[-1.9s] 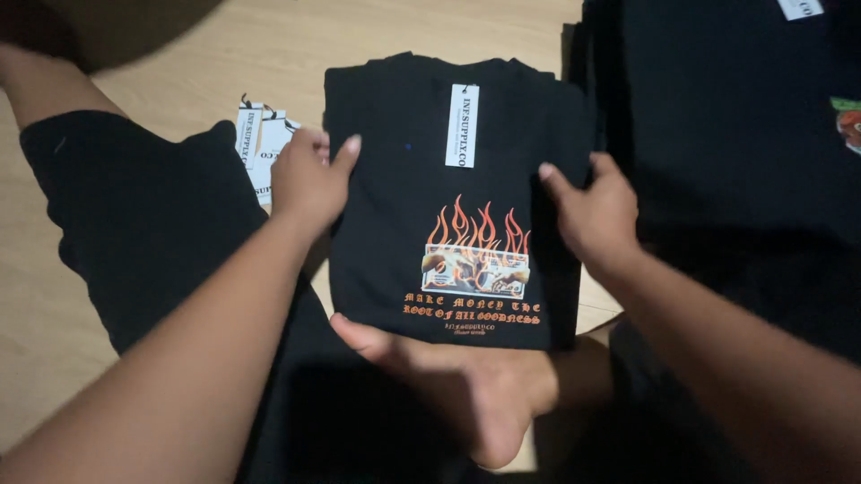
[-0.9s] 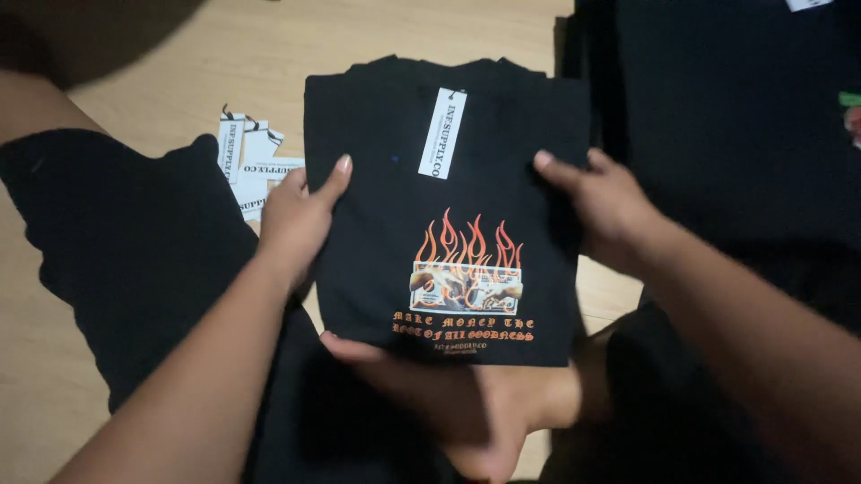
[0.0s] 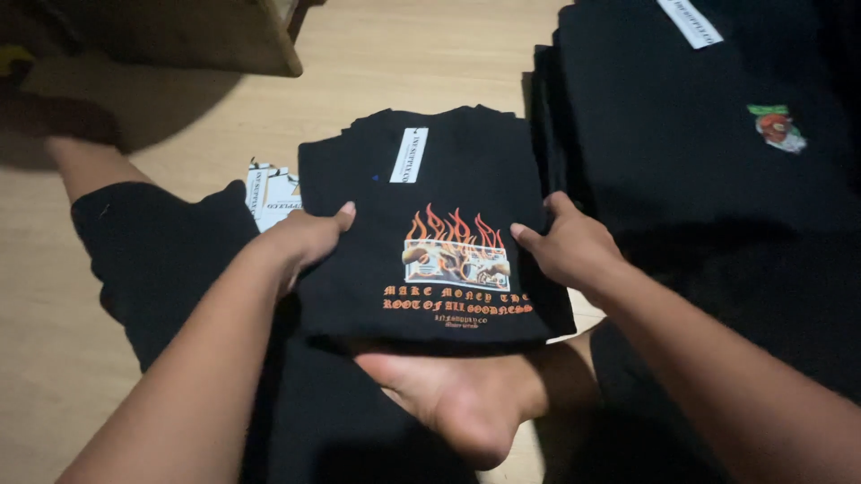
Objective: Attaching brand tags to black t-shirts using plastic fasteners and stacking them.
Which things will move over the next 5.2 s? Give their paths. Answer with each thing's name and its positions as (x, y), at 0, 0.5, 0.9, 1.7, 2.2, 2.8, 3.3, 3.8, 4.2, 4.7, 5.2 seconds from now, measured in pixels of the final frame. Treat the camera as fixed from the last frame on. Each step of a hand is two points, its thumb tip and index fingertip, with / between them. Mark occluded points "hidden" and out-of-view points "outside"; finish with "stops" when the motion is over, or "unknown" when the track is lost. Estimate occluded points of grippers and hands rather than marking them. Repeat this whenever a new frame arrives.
black t-shirt with flaming banknote print: (430, 226) (432, 223) (428, 219) (444, 237) (463, 195) (653, 64) (730, 42) (730, 63) (707, 76) (753, 72) (753, 72)
left hand: (348, 207)/(314, 226) (365, 233)/(315, 264) (372, 231)/(319, 288) (361, 219)/(357, 224) (381, 148)/(378, 116) (537, 10)/outside outside (637, 29)/outside (626, 34)/outside (782, 28)/outside (816, 59)/outside
right hand: (521, 228)/(547, 213) (493, 253)/(535, 259) (533, 216)/(545, 233) (526, 198)/(562, 193) (541, 146)/(563, 93) (795, 7)/outside outside outside (795, 58)/(810, 19) (782, 49)/outside (801, 74)/(819, 49)

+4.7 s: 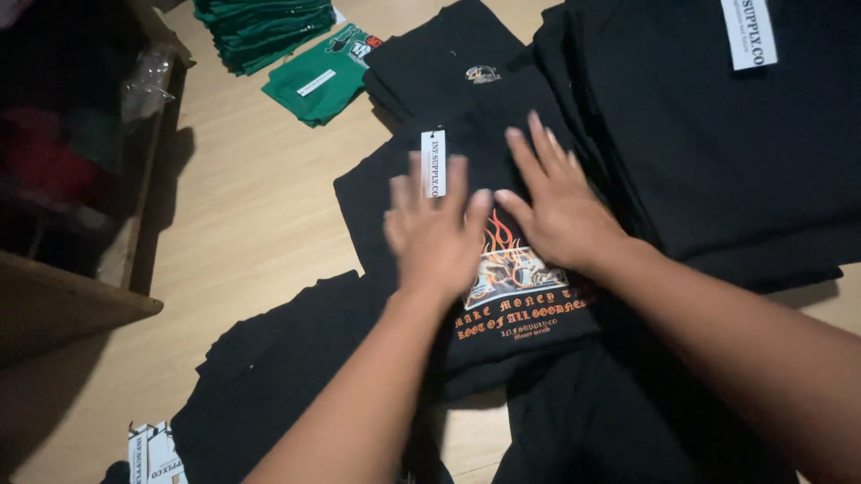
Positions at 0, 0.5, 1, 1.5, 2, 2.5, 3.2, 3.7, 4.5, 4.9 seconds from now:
black t-shirt with white star logo: (296, 383) (296, 383) (296, 383) (350, 401) (321, 409) (325, 414) (326, 400) (317, 406) (300, 473) (300, 473)
left hand: (483, 193)/(458, 162) (509, 218)/(465, 164) (336, 375)/(284, 355) (251, 434)/(231, 440) (211, 413)/(204, 407) (227, 431)/(206, 446) (250, 390)/(227, 405) (224, 396)/(223, 413) (289, 389)/(271, 354) (202, 425)/(198, 397)
right hand: (503, 195)/(512, 133) (533, 200)/(545, 166) (376, 338)/(352, 300) (390, 363)/(433, 331) (382, 363)/(404, 334) (392, 367)/(418, 342) (376, 362)/(415, 321) (372, 355)/(424, 314) (324, 374)/(314, 325) (302, 414)/(307, 360)

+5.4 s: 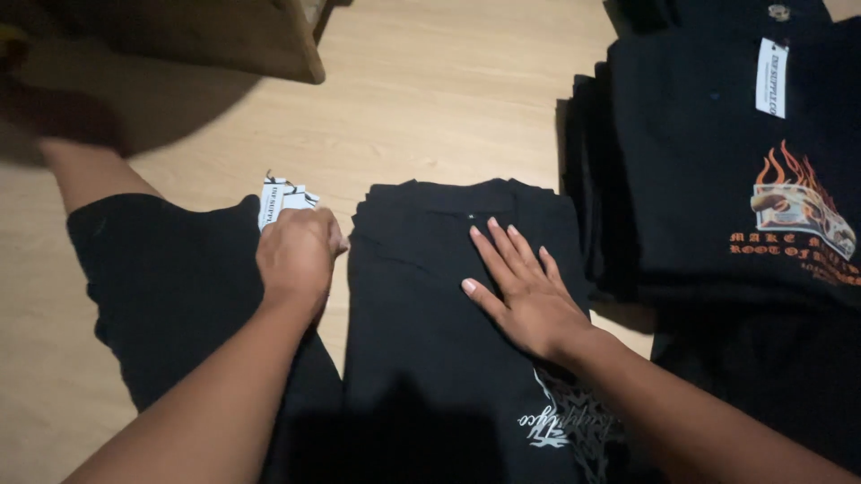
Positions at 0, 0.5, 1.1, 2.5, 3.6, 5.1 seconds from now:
white brand tag with black fastener: (388, 265) (463, 293) (490, 288) (480, 262) (445, 248) (409, 258)
left hand: (339, 245)/(333, 249) (468, 250)/(466, 244) (486, 267)/(492, 255) (471, 251)/(475, 238) (438, 230)/(435, 232) (512, 280)/(514, 273)
right hand: (467, 280)/(475, 231) (505, 250)/(488, 234) (515, 256)/(506, 252) (551, 240)/(526, 251) (562, 241)/(532, 242) (522, 258)/(494, 280)

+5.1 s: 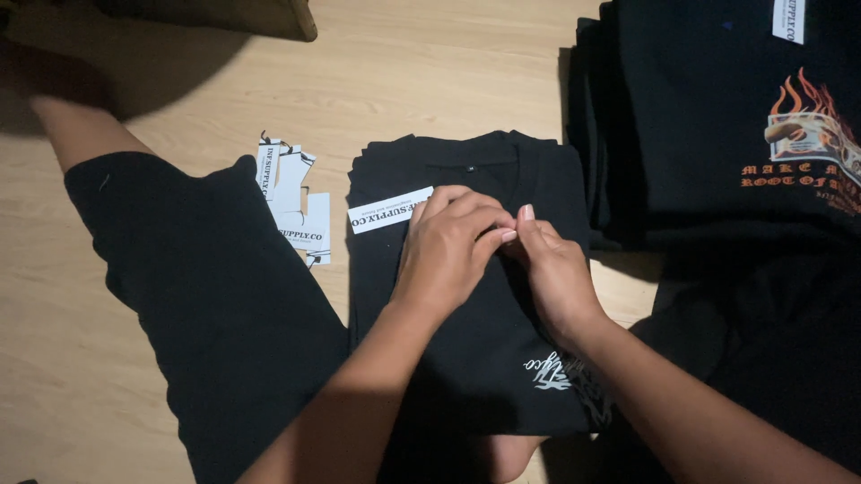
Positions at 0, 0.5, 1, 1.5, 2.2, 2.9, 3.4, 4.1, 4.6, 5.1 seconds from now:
white brand tag with black fastener: (398, 208) (381, 208) (373, 209) stops
left hand: (509, 234)/(511, 227) (461, 196)/(464, 201) (455, 170)/(454, 177) (458, 157)/(453, 173) (462, 150)/(458, 159) (460, 153)/(462, 153) (461, 148)/(456, 156) (459, 149)/(453, 158) stops
right hand: (519, 211)/(491, 236) (508, 212)/(490, 237) (483, 177)/(478, 162) (477, 162)/(477, 150) (478, 148)/(481, 147) (475, 148)/(478, 148) (482, 144)/(486, 145) (477, 160)/(478, 152) stops

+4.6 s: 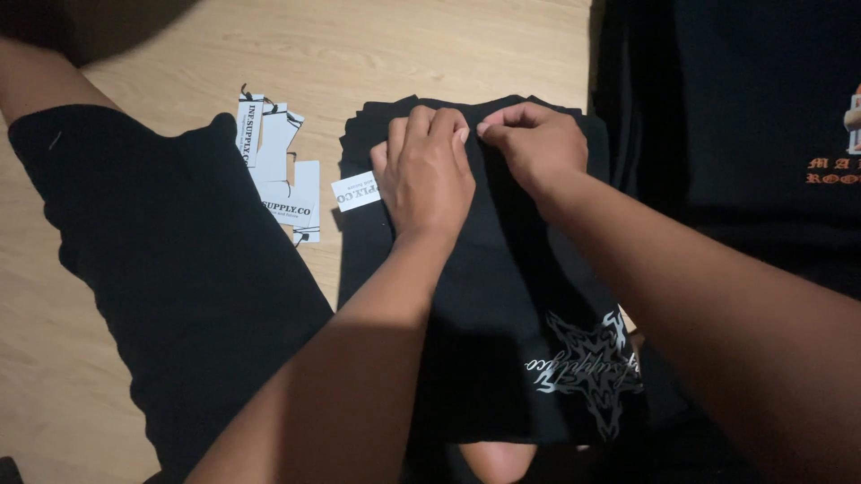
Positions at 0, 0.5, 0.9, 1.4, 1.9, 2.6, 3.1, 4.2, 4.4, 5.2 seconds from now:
left hand: (461, 130)/(461, 139) (460, 131)/(459, 138) (468, 127)/(461, 142) (477, 119)/(458, 133) (482, 123)/(462, 141) (470, 133)/(470, 134) (468, 135)/(472, 131) (467, 142)/(469, 143) (468, 141)/(471, 142) (469, 134)/(468, 135)

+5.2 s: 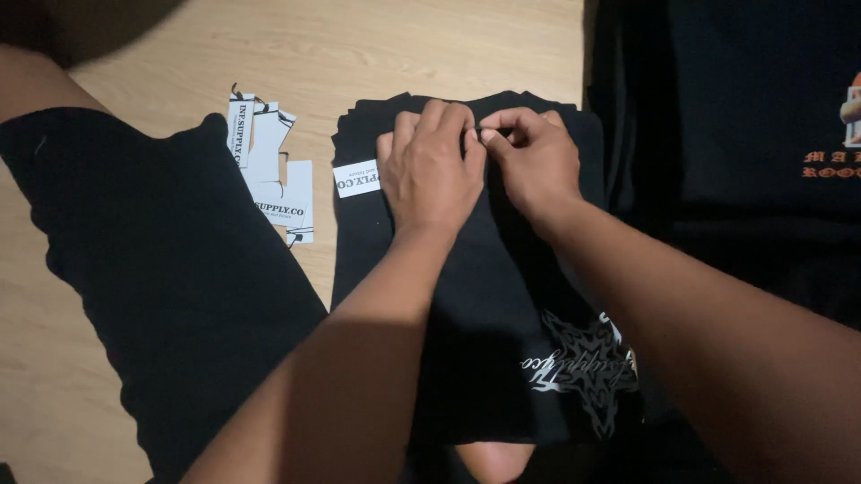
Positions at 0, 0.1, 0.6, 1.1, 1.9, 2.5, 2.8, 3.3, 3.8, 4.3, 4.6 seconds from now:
white brand tag with black fastener: (366, 176) (365, 177) (362, 178) (354, 192) (462, 200) (462, 189) (476, 198) (474, 190) (473, 197) (457, 186) (465, 195)
left hand: (468, 136)/(466, 137) (465, 134)/(466, 138) (463, 133)/(461, 137) (456, 143)/(450, 148) (467, 249)/(467, 184) (468, 245)/(474, 197) (481, 259)/(489, 201) (471, 218)/(489, 182) (497, 224)/(497, 222) (481, 213)/(478, 209) (473, 208)/(469, 192)
right hand: (489, 139)/(489, 129) (487, 138)/(486, 130) (503, 127)/(496, 125) (577, 129)/(576, 118) (510, 236)/(528, 205) (539, 232)/(536, 217) (553, 220)/(543, 219) (563, 241)/(559, 220) (574, 223)/(558, 217) (594, 180)/(589, 161) (546, 200)/(531, 179)

